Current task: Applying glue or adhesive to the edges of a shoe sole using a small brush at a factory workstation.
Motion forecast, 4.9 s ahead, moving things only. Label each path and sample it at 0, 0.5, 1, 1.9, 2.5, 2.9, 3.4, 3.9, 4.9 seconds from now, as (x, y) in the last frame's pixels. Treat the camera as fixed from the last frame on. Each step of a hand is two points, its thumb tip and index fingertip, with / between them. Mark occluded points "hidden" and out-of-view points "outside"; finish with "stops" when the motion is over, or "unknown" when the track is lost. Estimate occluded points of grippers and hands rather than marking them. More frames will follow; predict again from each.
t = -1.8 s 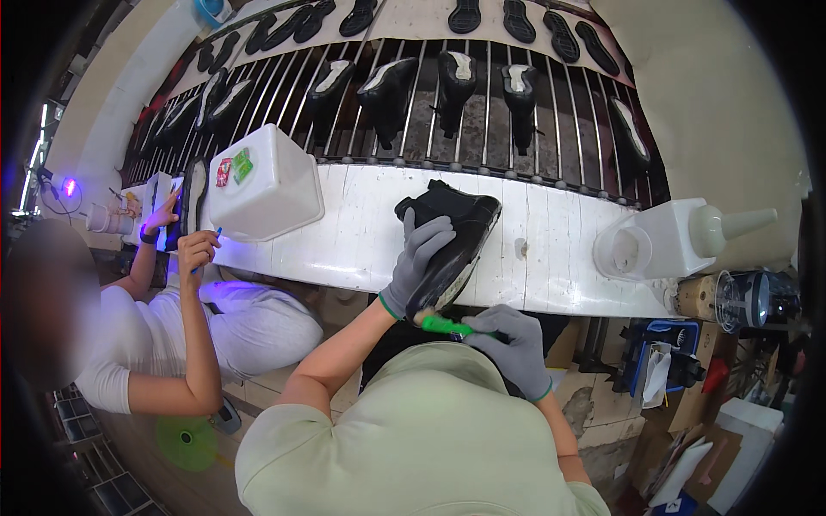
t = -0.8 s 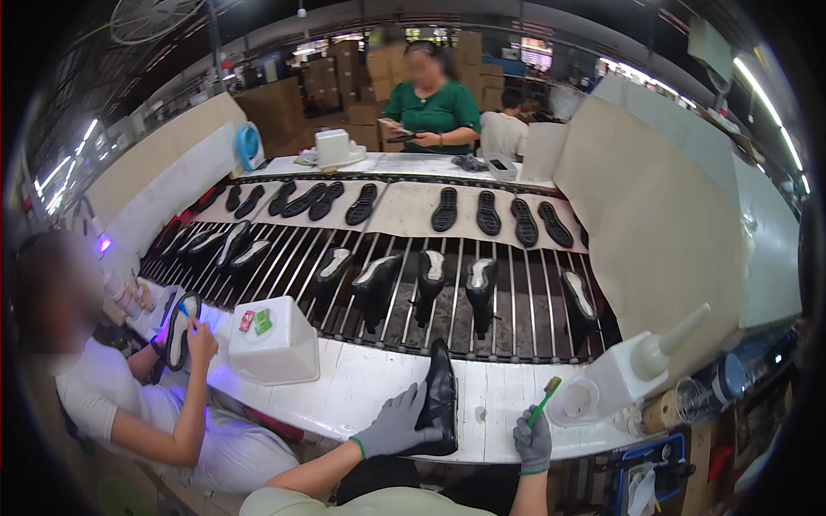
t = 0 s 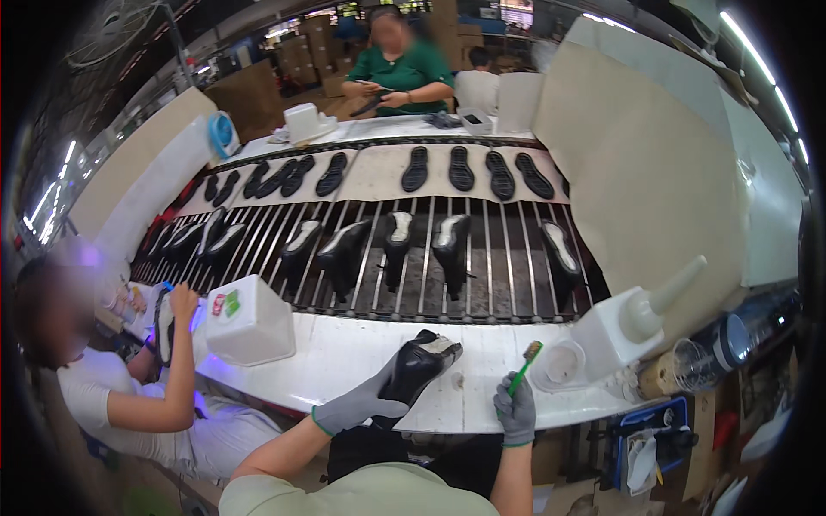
black ankle boot with white underside: (416, 374) (482, 280) (503, 252) stops
green glue brush: (523, 370) (528, 372) (532, 371) (532, 378) (534, 384) stops
gray work glove with green cuff: (515, 410) (516, 410) (518, 412) (519, 411) (486, 383) (453, 371) (469, 399) (393, 305) (419, 315)
left hand: (410, 411)/(415, 355) (478, 290)/(484, 280) (512, 291)/(485, 262) (468, 318)/(457, 296) (489, 345)/(493, 325) (440, 298)/(448, 302) (433, 299)/(446, 308) (404, 285)/(411, 289) (450, 310)/(450, 317)
right hand: (520, 381)/(510, 375) (523, 384)/(512, 377) (522, 383)/(514, 380) (527, 379)/(538, 372) (488, 352)/(486, 336) (420, 354)/(428, 318) (450, 391)/(446, 358) (568, 422)/(541, 380) (764, 298)/(764, 178)

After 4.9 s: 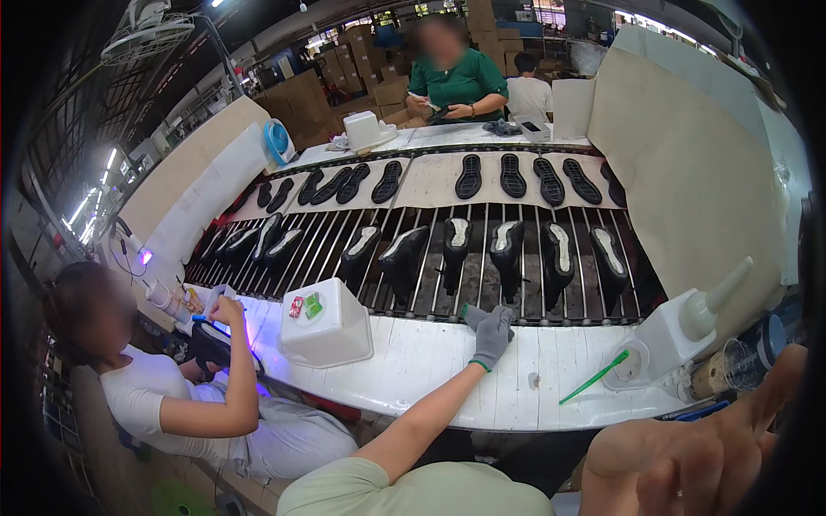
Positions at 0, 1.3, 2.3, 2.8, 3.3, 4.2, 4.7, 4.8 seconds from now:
gray work glove with green cuff: (476, 316) (477, 315) (493, 317) (489, 324) (486, 329) (523, 390) (512, 373) (516, 370)
left hand: (506, 311)/(506, 317) (509, 311)/(510, 316) (530, 324)/(526, 327) (522, 332)/(520, 334) (519, 335)/(517, 338) (504, 331)/(517, 338) (459, 327)/(474, 331) (457, 329)/(471, 328)
right hand: (777, 282)/(774, 188) (710, 485)/(686, 498) unknown

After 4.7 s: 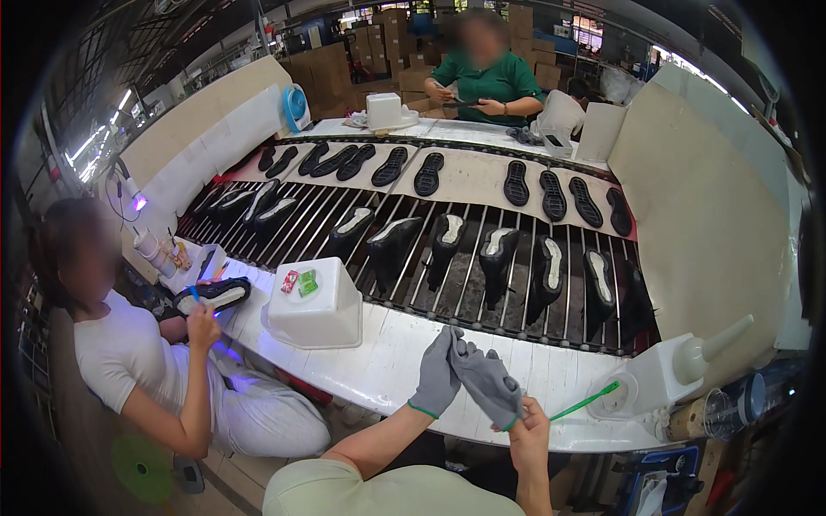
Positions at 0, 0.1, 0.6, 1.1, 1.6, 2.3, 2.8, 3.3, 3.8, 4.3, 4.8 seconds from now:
gray work glove with green cuff: (489, 384) (494, 382) (523, 404) (541, 393) (531, 392) (511, 375) (531, 389) (545, 379) (544, 375) (538, 372) (558, 366)
left hand: (444, 329)/(458, 335) (441, 330)/(456, 332) (515, 399)/(524, 379) (526, 413)/(539, 395) (519, 393)/(524, 393) (531, 411)/(531, 409) (564, 444)/(560, 433) (573, 430)/(567, 422) (570, 428)/(565, 420) (571, 426)/(565, 418) (577, 425)/(573, 418)
right hand: (503, 418)/(509, 397) (519, 411)/(524, 406) (531, 408)/(537, 418) (544, 407)/(550, 392) (528, 412)/(546, 398) (512, 421)/(508, 418) (543, 382)/(532, 370) (538, 348)/(531, 349) (557, 354)/(536, 345) (563, 344)/(529, 333) (576, 335)/(560, 320)

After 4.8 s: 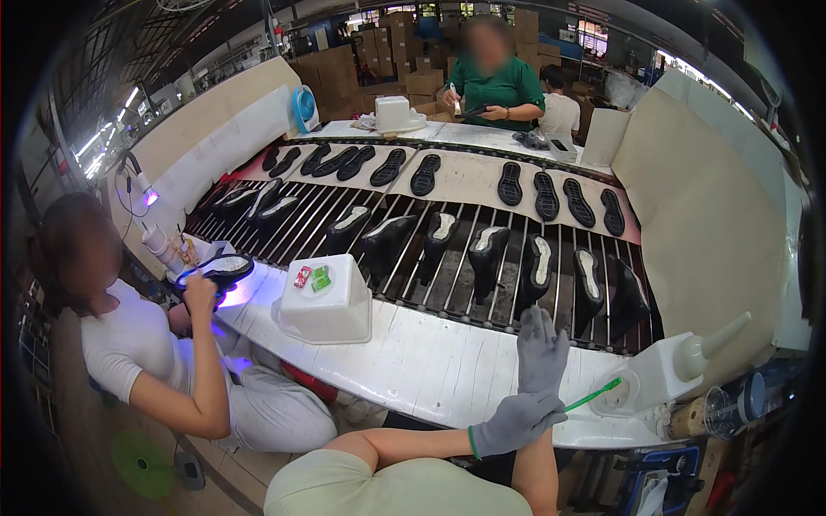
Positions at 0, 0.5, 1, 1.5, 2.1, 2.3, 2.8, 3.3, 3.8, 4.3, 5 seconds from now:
gray work glove with green cuff: (541, 359) (573, 361) (545, 382) (562, 378) (583, 363) (581, 364) (605, 354) (541, 412) (600, 350) (613, 313) (633, 315)
left hand: (560, 417)/(555, 410) (577, 429)/(572, 423) (535, 363)/(538, 355) (532, 387)/(536, 368) (544, 394)/(546, 388) (549, 386)/(552, 382) (560, 401)/(571, 384) (580, 446)/(586, 430) (564, 416)/(563, 398) (572, 411)/(568, 402) (516, 389)/(515, 386)
right hand: (560, 329)/(545, 314) (611, 336)/(597, 307) (515, 364)/(551, 320) (601, 354)/(574, 329) (638, 343)/(598, 312) (639, 343)/(600, 301) (649, 335)/(643, 300) (640, 422)/(608, 349) (623, 320)/(614, 284) (621, 273)/(614, 264) (621, 298)/(646, 289)

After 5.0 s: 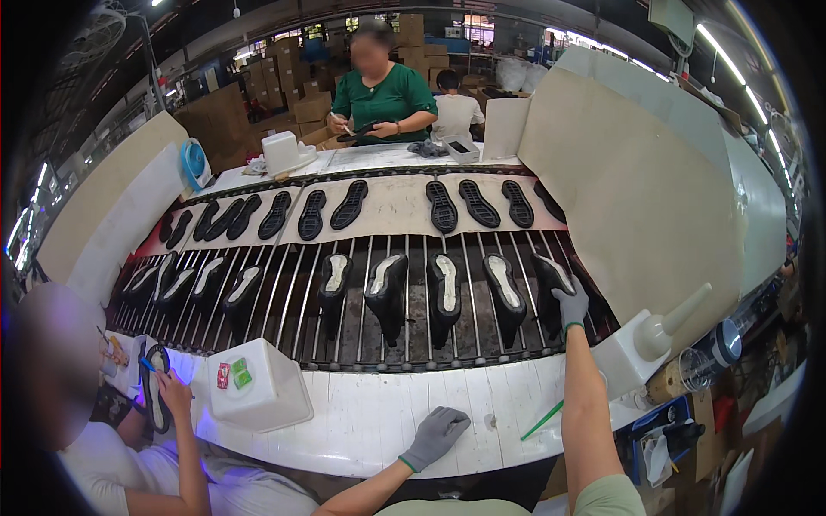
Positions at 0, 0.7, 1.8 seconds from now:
green glue brush: (546, 417) (546, 417) (591, 397)
black ankle boot with white underside: (552, 288) (459, 407) (430, 442)
gray work glove with green cuff: (572, 304) (563, 413) (615, 438)
left hand: (465, 425)/(463, 421) (462, 425)/(460, 411) (461, 455)/(457, 427)
right hand: (554, 292)/(579, 275) (521, 415)/(527, 365) (595, 415)/(597, 408)

